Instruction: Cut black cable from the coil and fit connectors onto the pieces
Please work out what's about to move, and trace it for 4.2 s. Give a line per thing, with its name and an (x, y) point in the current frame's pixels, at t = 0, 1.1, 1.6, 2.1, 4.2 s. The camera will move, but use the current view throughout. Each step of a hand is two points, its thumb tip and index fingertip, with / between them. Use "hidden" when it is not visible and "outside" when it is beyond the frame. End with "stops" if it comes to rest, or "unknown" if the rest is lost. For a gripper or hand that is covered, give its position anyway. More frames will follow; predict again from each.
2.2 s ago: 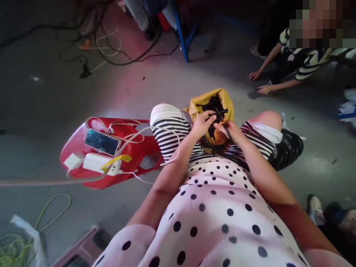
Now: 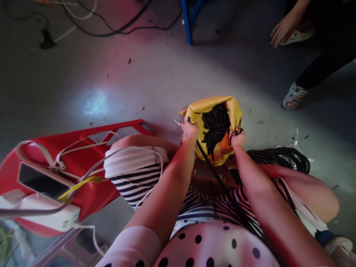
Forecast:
dark-handled scissors: hidden (263, 130) (254, 133) (226, 168) (218, 153)
black cable strands: (204, 154) (203, 162) (207, 162) (211, 161) (207, 165)
left hand: (197, 122)/(191, 120) (191, 126)/(189, 119) unknown

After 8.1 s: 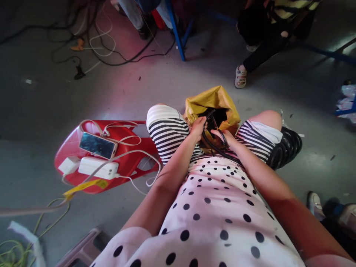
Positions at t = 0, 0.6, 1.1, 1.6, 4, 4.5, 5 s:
left hand: (208, 115)/(207, 120) (211, 121)/(212, 123) (210, 125)/(212, 125) (204, 116)/(206, 119) (209, 113)/(209, 118) (213, 120)/(211, 123) (213, 125)/(211, 128)
right hand: (206, 130)/(215, 135) (206, 129)/(215, 134) (206, 131)/(216, 135) (201, 140)/(211, 140) unknown

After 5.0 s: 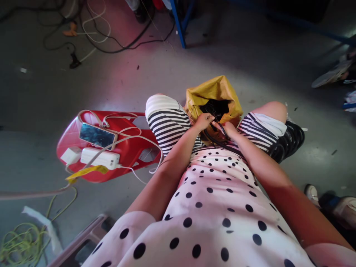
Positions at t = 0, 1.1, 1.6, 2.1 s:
black cable strands: (209, 136) (215, 130) (211, 135) (210, 137)
left hand: (214, 118)/(213, 121) (212, 110)/(212, 113) (214, 114)/(212, 117) (214, 119)/(212, 121)

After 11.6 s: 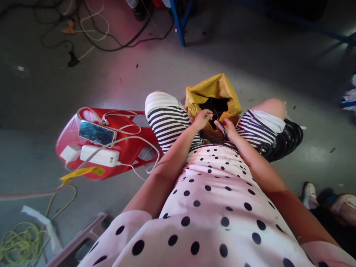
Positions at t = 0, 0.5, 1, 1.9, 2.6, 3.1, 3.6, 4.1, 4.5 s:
right hand: (209, 122)/(220, 124) (209, 121)/(219, 124) (210, 121)/(219, 125) (209, 125)/(218, 126) (210, 123)/(219, 126) (209, 123)/(219, 126) (208, 123)/(218, 126) (213, 115)/(220, 122) unknown

